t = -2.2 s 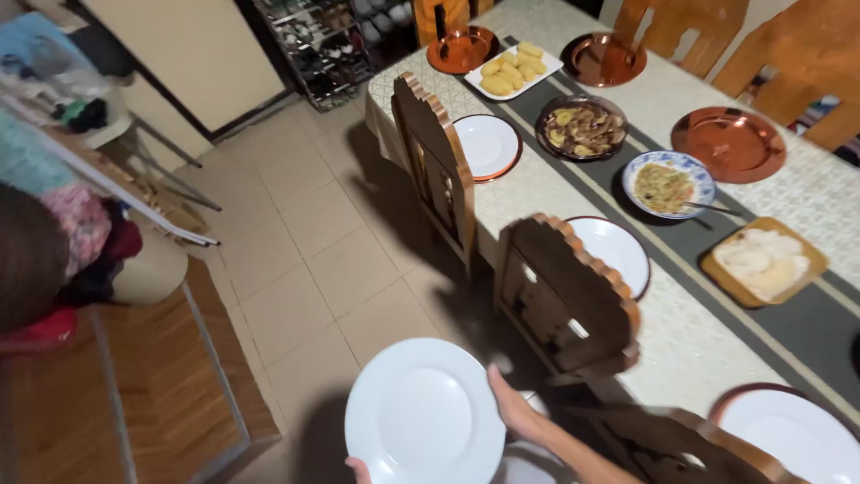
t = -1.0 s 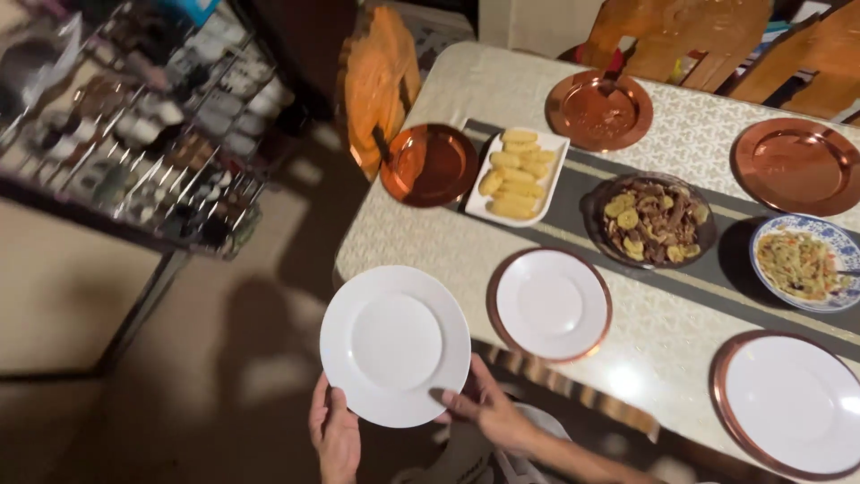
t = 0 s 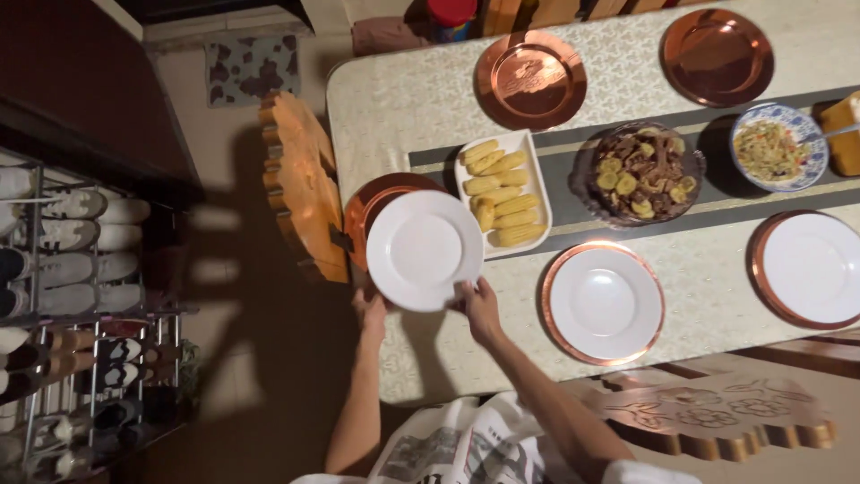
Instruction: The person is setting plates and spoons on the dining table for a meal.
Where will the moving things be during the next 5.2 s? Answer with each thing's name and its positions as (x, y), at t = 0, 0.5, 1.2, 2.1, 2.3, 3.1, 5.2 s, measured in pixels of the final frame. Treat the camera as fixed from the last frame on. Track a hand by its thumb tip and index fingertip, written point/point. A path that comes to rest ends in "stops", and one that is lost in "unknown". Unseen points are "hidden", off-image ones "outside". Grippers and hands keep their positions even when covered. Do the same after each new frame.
white dinner plate: (425, 250) (404, 228) (397, 229) (398, 232) (398, 232) (398, 232) hidden
right hand: (466, 282)/(461, 276) (439, 253)/(434, 252) (430, 261)/(451, 258) (489, 259)/(494, 256) (492, 263)/(493, 259) (491, 290)/(493, 292) unknown

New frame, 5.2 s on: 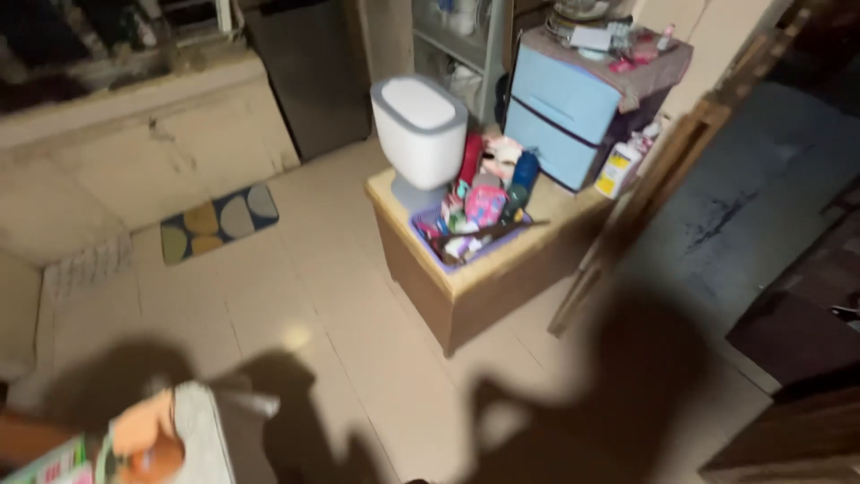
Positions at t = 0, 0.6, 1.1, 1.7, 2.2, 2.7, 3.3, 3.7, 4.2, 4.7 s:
clear plastic cabinet door with blue knob: (433, 70) (433, 70) (433, 70) (433, 70) (433, 70) (430, 74) (404, 58) stops

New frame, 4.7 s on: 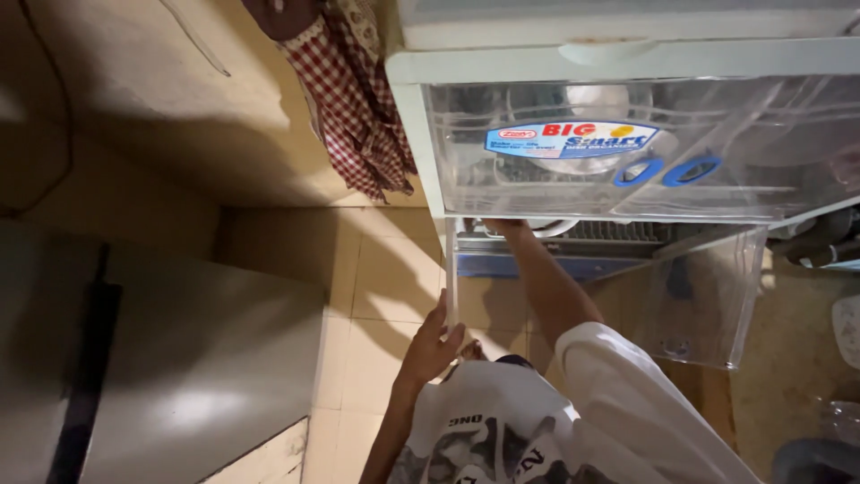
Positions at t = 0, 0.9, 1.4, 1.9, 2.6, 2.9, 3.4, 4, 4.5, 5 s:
beige serving paddle: hidden hidden (565, 254) (558, 298) hidden hidden hidden hidden hidden hidden
metal serving spoon: hidden hidden hidden hidden hidden hidden hidden hidden (569, 271) (631, 375)
left hand: (461, 327)/(442, 290) (467, 324)/(447, 286) (485, 331)/(460, 298) (491, 331)/(460, 294) (470, 326)/(452, 307) (476, 319)/(457, 305) (479, 319)/(461, 308) (475, 321)/(459, 302) (471, 326)/(460, 305) (470, 331)/(465, 315)
right hand: (480, 198)/(480, 191) (521, 184)/(518, 179) (607, 271)/(603, 263) (632, 276)/(609, 276) (526, 199)/(523, 189) (499, 195)/(495, 188) (488, 221)/(487, 215) (535, 210)/(539, 207) (617, 264)/(601, 262) (637, 368)/(645, 354)

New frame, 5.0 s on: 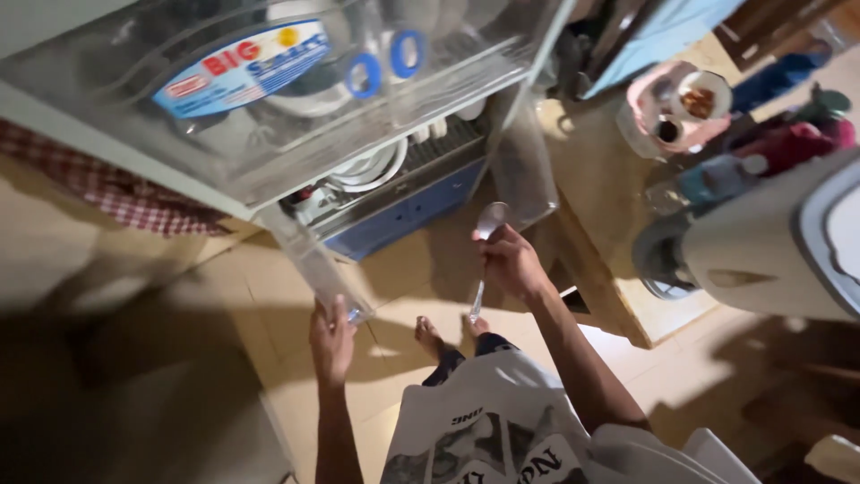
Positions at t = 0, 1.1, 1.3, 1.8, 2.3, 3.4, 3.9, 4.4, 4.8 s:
metal serving spoon: (485, 255) outside outside outside hidden outside outside outside outside
left hand: (340, 300)/(334, 289) (731, 371)/(738, 377) outside outside outside outside unknown
right hand: (487, 247)/(487, 232) outside outside outside outside outside outside outside outside

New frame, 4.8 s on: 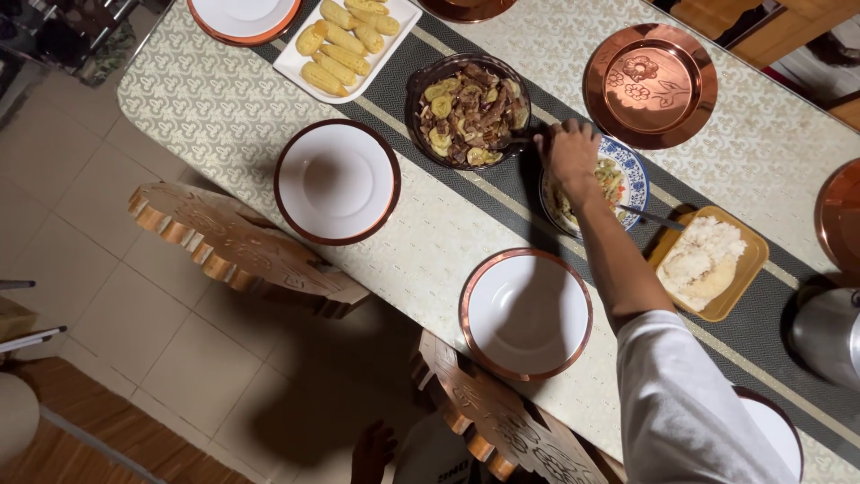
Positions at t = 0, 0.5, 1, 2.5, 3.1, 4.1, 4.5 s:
left hand: (381, 426)/(381, 419) (389, 415)/(388, 403) (395, 447)/(397, 440) unknown
right hand: (535, 138)/(551, 134) (571, 239)/(566, 230) outside unknown

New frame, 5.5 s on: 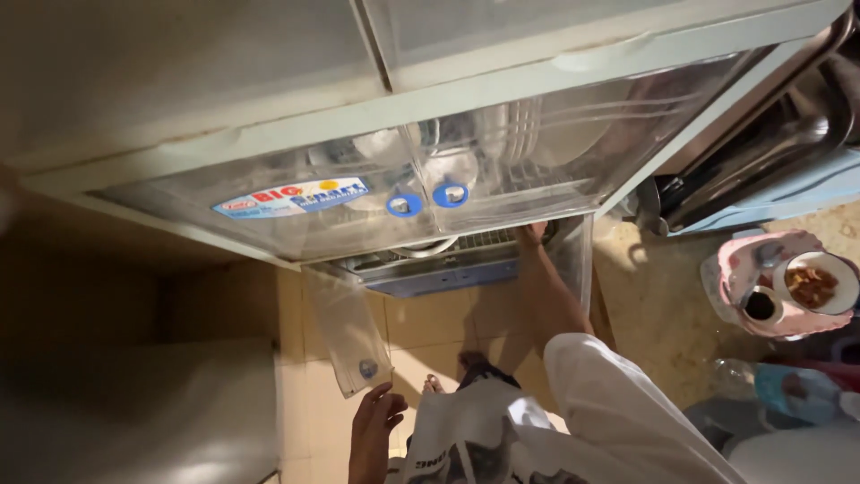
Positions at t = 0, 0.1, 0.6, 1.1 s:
small white plate: hidden hidden (505, 251) (426, 352)
left hand: (384, 397)/(391, 386) (384, 394)/(390, 384) (444, 366)/(434, 343) (392, 376)/(390, 357)
right hand: (513, 180)/(526, 175) (514, 185)/(524, 182) (502, 258)/(506, 266) (512, 336)/(515, 319)

